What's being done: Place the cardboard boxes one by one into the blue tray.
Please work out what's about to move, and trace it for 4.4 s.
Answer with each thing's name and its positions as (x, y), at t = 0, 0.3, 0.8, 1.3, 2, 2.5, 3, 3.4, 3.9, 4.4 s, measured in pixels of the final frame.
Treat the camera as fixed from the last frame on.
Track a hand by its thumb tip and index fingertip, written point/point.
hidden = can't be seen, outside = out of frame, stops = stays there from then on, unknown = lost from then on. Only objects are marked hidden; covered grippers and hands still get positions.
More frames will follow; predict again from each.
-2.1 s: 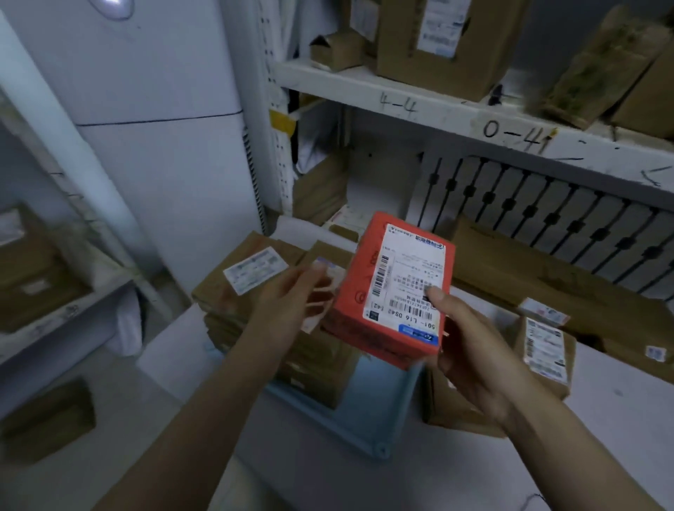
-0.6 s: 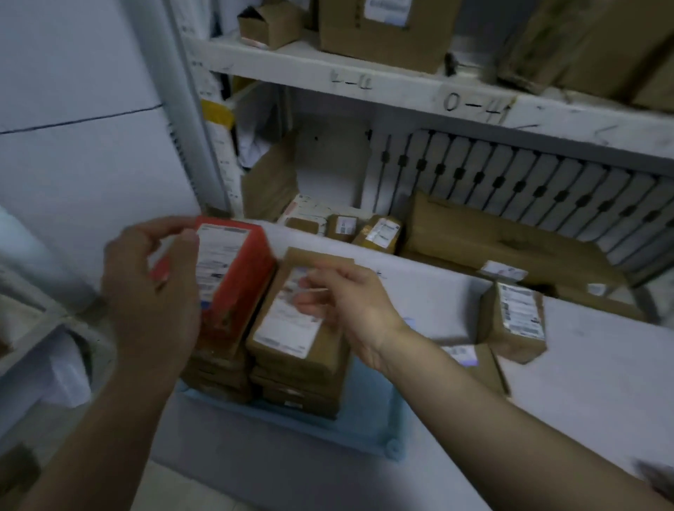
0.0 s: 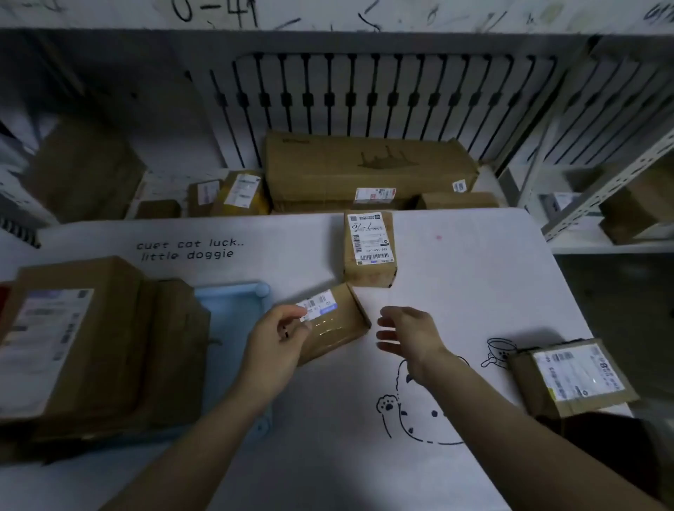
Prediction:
cardboard box with red print and handwritten label: (370, 248) (370, 248) (382, 249) (422, 271) (421, 315) (415, 306) (401, 315) (410, 325) (407, 318) (402, 323)
left hand: (307, 325)/(311, 317) (344, 268)/(332, 262) (372, 247)/(370, 265) (402, 258)/(394, 279) (409, 340)/(382, 291) (387, 385)/(370, 282) (400, 405)/(332, 246) (415, 391)/(391, 258) (364, 374)/(340, 269) (405, 387)/(364, 249)
right hand: (383, 315)/(379, 318) (395, 270)/(410, 275) (394, 248)/(400, 261) (430, 267)/(419, 279) (452, 339)/(426, 299) (435, 370)/(439, 272) (427, 368)/(437, 270) (428, 379)/(429, 259) (444, 385)/(452, 258) (431, 377)/(438, 268)

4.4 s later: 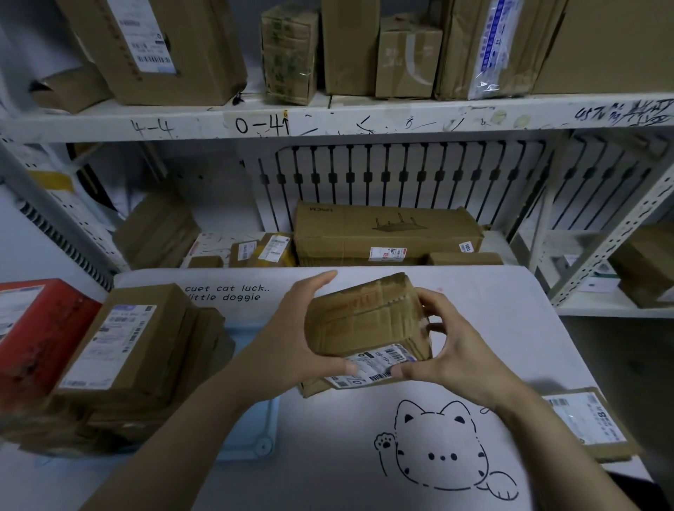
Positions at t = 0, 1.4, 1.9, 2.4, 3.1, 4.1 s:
cardboard box with red print and handwritten label: (368, 329) (368, 324) (371, 336) (365, 333) (370, 309) (373, 323)
left hand: (362, 370)/(339, 272) (357, 367)/(333, 264) (339, 369)/(329, 291) (336, 370)/(323, 295) (355, 362)/(314, 268) (332, 321)/(331, 323)
right hand: (391, 375)/(401, 292) (386, 374)/(395, 292) (389, 372)/(411, 276) (406, 330)/(414, 277) (407, 354)/(419, 294) (385, 346)/(422, 284)

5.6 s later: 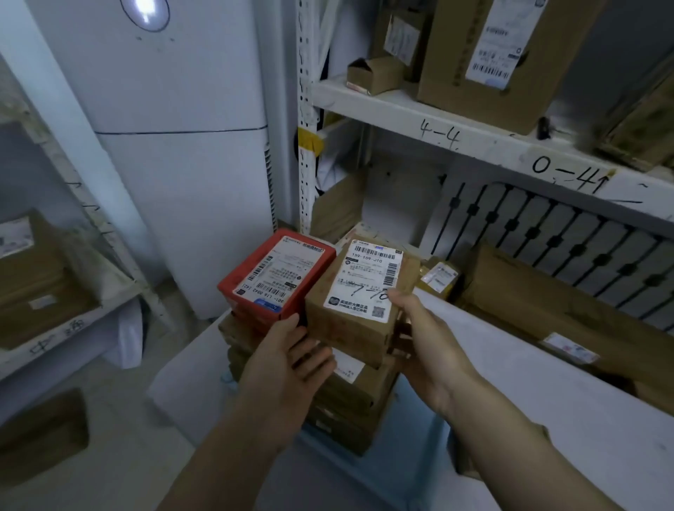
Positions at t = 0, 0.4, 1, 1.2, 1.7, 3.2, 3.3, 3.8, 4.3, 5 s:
cardboard box with red print and handwritten label: (362, 297) (355, 296) (338, 286) stops
flat cardboard box with small blue-and-white label: (469, 458) (469, 458) (469, 458) (497, 445) (485, 455) (577, 498) (584, 498) (605, 494) (603, 506) (589, 476)
left hand: (304, 316)/(319, 320) (303, 318)/(307, 316) (490, 460)/(491, 463) (520, 489)/(507, 453) (543, 484)/(493, 425) outside/(600, 490) outside/(610, 481) outside/(628, 404) outside (667, 510)/(627, 463)
right hand: (388, 293)/(375, 298) (394, 289)/(377, 296) (535, 474)/(522, 474) outside outside outside outside outside outside outside

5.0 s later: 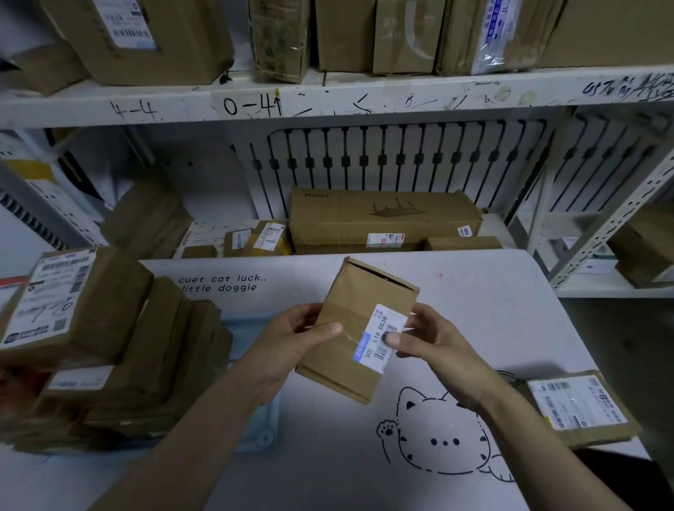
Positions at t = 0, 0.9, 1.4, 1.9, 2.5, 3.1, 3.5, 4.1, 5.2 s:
flat cardboard box with small blue-and-white label: (358, 330) (358, 313) (353, 313) (363, 319) (357, 314) (368, 322) (360, 316) (368, 305) (355, 326)
left hand: (344, 328)/(337, 309) (339, 347)/(328, 299) (337, 337)/(314, 274) (346, 340)/(352, 281) (324, 345)/(318, 291) (352, 348)/(347, 294) (339, 335)/(332, 287) (327, 336)/(313, 270) (318, 314)/(335, 314)
right hand: (389, 339)/(388, 306) (377, 349)/(384, 299) (378, 350)/(386, 297) (376, 351)/(374, 296) (391, 342)/(398, 293) (373, 349)/(380, 278) (412, 306)/(398, 282) (401, 328)/(391, 287) (397, 343)/(385, 277)

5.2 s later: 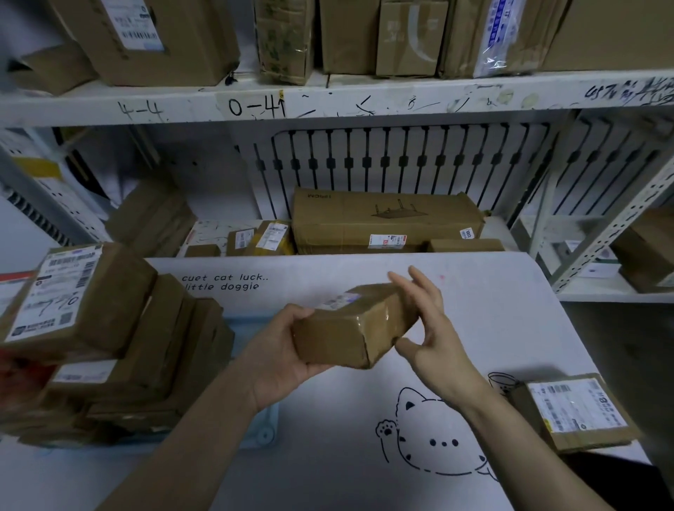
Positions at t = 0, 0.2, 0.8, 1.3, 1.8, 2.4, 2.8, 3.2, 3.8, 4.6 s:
flat cardboard box with small blue-and-white label: (355, 325) (354, 316) (242, 255) outside outside outside (10, 264) stops
cardboard box with large yellow-cornered label: (574, 412) (574, 412) (574, 412) (574, 412) (574, 412) (574, 412) (574, 412) (574, 412) (590, 404) (502, 370)
left hand: (319, 312)/(335, 312) (321, 325)/(334, 305) (211, 279)/(227, 245) outside outside outside (127, 267)/(136, 258) (375, 363)/(385, 362) (510, 389)/(493, 369) (473, 376)/(474, 381)
right hand: (397, 342)/(385, 277) (401, 309)/(388, 293) (308, 233)/(290, 231) outside outside outside (185, 272)/(173, 278) (444, 387)/(438, 389) (574, 423)/(584, 430) (495, 379)/(492, 383)

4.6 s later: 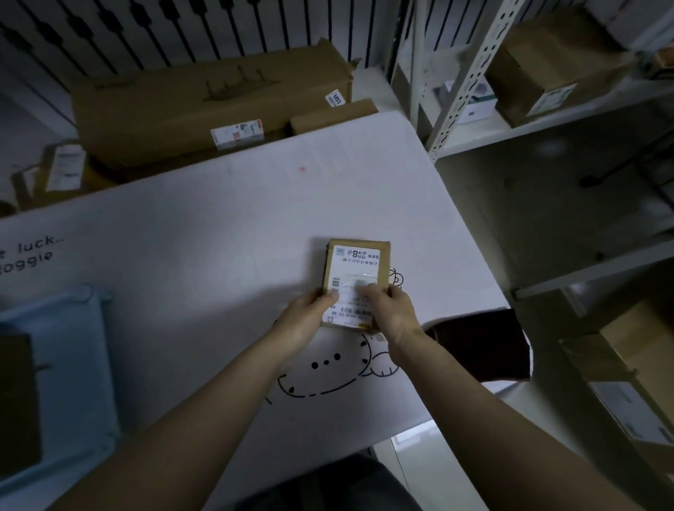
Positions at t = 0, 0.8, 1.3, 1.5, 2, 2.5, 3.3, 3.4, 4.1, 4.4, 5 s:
cardboard box with large yellow-cornered label: (355, 284) (197, 336) (34, 365) outside outside outside outside outside outside outside outside
left hand: (336, 292)/(342, 293) (204, 332)/(215, 308) (100, 403)/(82, 296) (83, 406)/(58, 292) (40, 375)/outside (24, 398)/outside (13, 401)/outside outside (11, 381)/outside (16, 363)/outside outside
right hand: (362, 285)/(364, 286) (241, 329)/(246, 309) (171, 366)/(168, 277) (154, 364)/(144, 267) (156, 344)/(107, 240) (121, 360)/(122, 194) (136, 352)/(118, 235) (137, 352)/(110, 232) (106, 357)/(96, 229) (73, 369)/(68, 221) (91, 361)/(76, 224)

